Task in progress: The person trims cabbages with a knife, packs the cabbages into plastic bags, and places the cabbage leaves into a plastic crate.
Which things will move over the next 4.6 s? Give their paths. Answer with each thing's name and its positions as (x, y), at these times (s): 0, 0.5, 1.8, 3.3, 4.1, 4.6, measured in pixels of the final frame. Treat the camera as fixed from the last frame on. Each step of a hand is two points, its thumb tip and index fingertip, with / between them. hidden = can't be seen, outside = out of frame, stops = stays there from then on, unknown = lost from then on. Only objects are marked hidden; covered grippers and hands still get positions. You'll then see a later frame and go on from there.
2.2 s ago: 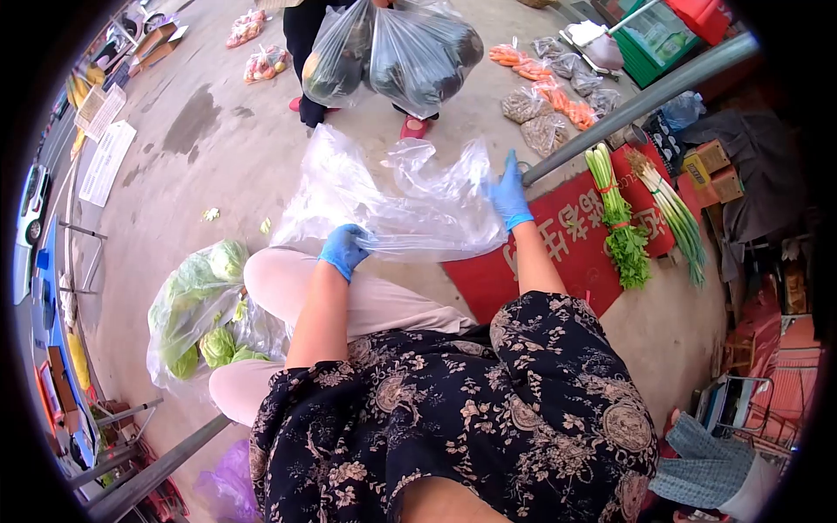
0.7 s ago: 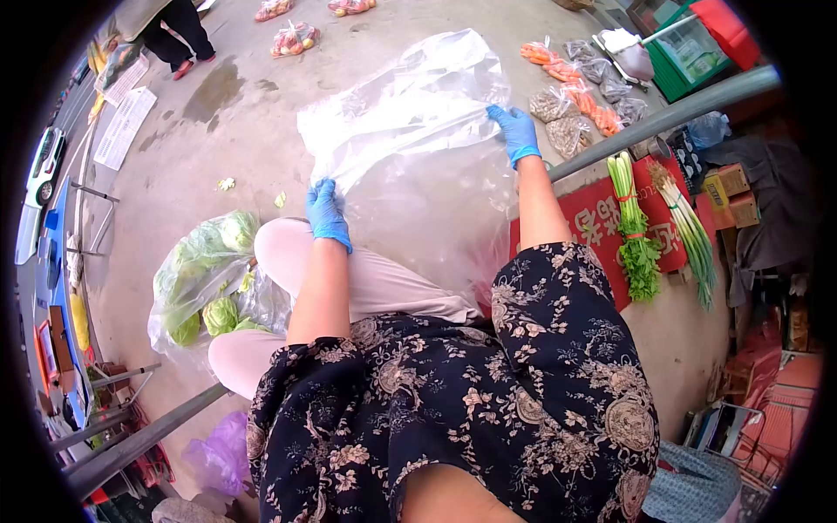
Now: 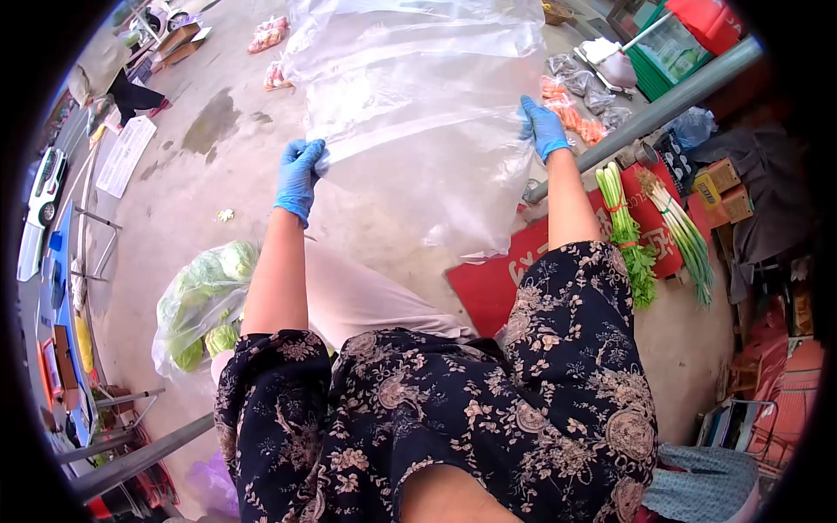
empty clear plastic bag: (418, 118) (442, 107) (411, 196) (388, 168) (374, 198) (399, 157)
left hand: (318, 143)/(313, 142) (387, 171)/(380, 159) (290, 188)/(279, 173) (379, 182)/(378, 155) (373, 195)/(371, 169) (340, 168)/(306, 133)
right hand: (520, 99)/(513, 107) (536, 52)/(522, 62) (513, 133)/(524, 129) (418, 148)/(395, 154) (382, 224)/(359, 115) (436, 133)/(445, 128)

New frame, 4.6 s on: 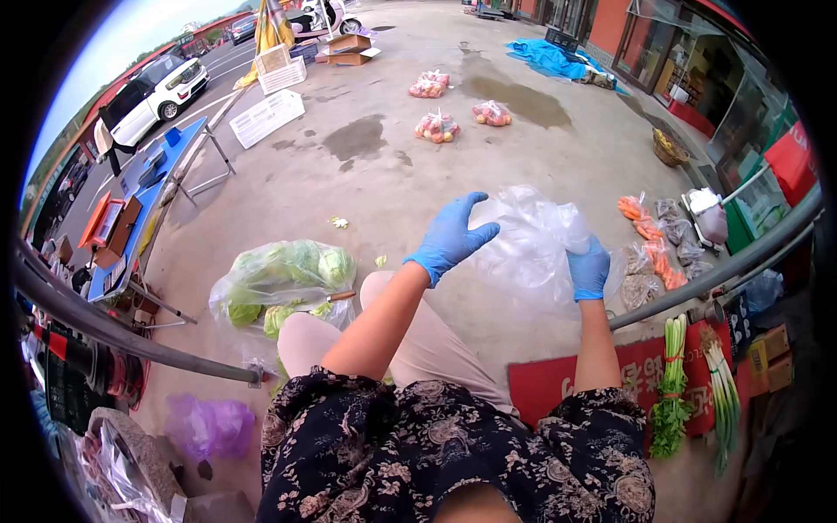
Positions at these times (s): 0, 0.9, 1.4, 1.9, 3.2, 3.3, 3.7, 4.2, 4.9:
empty clear plastic bag: (530, 246) (516, 261) (522, 276) (485, 257) (223, 358) (227, 344) (233, 348) (232, 507) outside
left hand: (499, 232)/(479, 195) (526, 287)/(525, 246) (534, 278)/(535, 264) (470, 227)/(481, 224) (242, 427)/(213, 430) (247, 422)/(219, 421) (256, 417)/(236, 420) (242, 520)/outside outside
right hand: (563, 238)/(570, 237) (528, 273)/(509, 260) (541, 298)/(536, 288) (552, 262)/(566, 246) (242, 406)/(233, 391) (249, 403)/(240, 389) (255, 421)/(243, 401) (246, 505)/(226, 486) (151, 511)/(141, 498)

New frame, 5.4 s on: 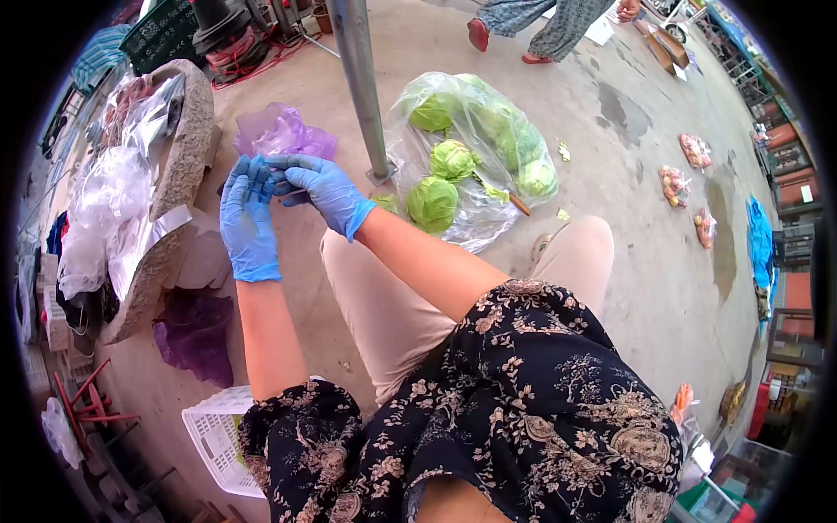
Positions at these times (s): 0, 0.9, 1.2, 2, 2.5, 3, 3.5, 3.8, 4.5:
green cabbage: (432, 204) (432, 204) (432, 204) (450, 175) (471, 145) stops
clear plastic bag of cabbages: (484, 131) (484, 131) (484, 131) (484, 123) (492, 116) (508, 124) stops
bunch of loose cabbage leaves: hidden (426, 278) (426, 278) (426, 278) (426, 278) (426, 278) (435, 233) stops
left hand: (240, 179)/(245, 159) (446, 157)/(449, 156) (426, 196)/(415, 206) (449, 183)/(424, 188) (474, 155)/(450, 150) (470, 169)/(456, 161) (390, 219)/(379, 193) (427, 233)/(422, 216) (429, 271)/(401, 284)
right hand: (288, 170)/(273, 162) (494, 203)/(484, 203) (481, 221)/(475, 225) (514, 204)/(538, 186) (531, 175)/(550, 160) (518, 165)/(523, 149) (470, 217)/(463, 196) (448, 215)/(445, 198) (444, 291)/(436, 295)

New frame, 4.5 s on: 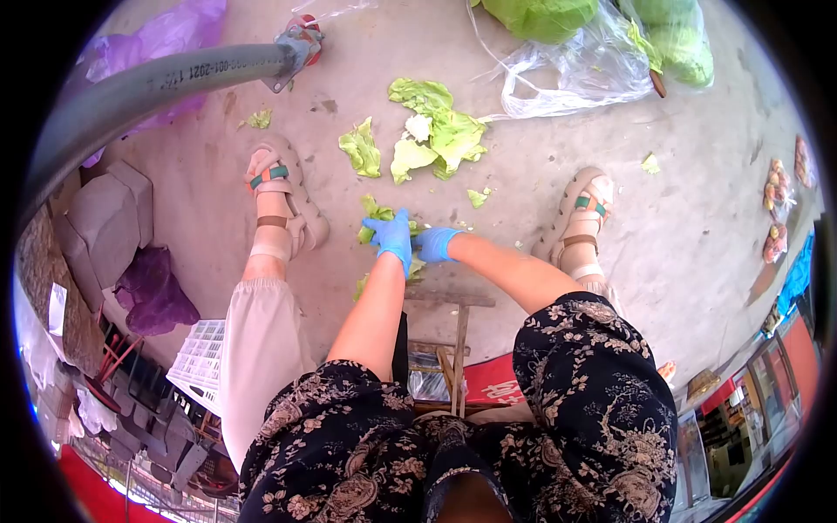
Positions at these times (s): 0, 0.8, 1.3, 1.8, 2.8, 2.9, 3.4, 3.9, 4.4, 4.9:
bunch of loose cabbage leaves: (425, 133) (398, 135) (469, 147) (466, 138) (450, 81) (459, 73) outside outside outside (241, 477)
left hand: (404, 211)/(360, 224) (361, 92)/(326, 80) (495, 189)/(486, 129) (461, 152)/(471, 132) (436, 63)/(444, 55) (433, 42)/(458, 42) outside unknown
right hand: (423, 254)/(412, 249) (428, 133)/(429, 90) (653, 160)/(665, 156) (514, 150)/(500, 115) (445, 69)/(443, 67) (444, 63)/(439, 59) outside outside (228, 504)/(215, 493) (233, 469)/(221, 441)

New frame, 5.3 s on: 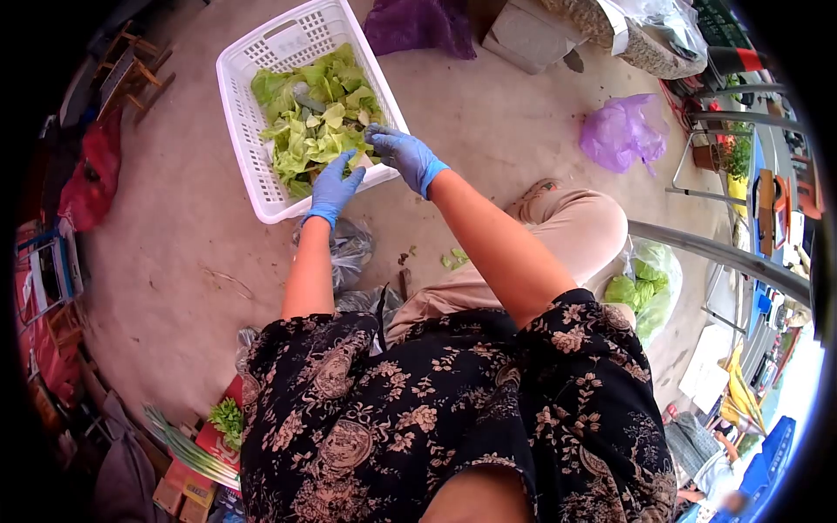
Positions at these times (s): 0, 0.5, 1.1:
white plastic crate: (311, 111) (329, 108) (408, 116)
left hand: (359, 168)/(354, 154) (398, 163)/(402, 152) (490, 140)/(489, 129)
right hand: (373, 137)/(367, 127) (426, 147)/(421, 143) (485, 166)/(486, 153)

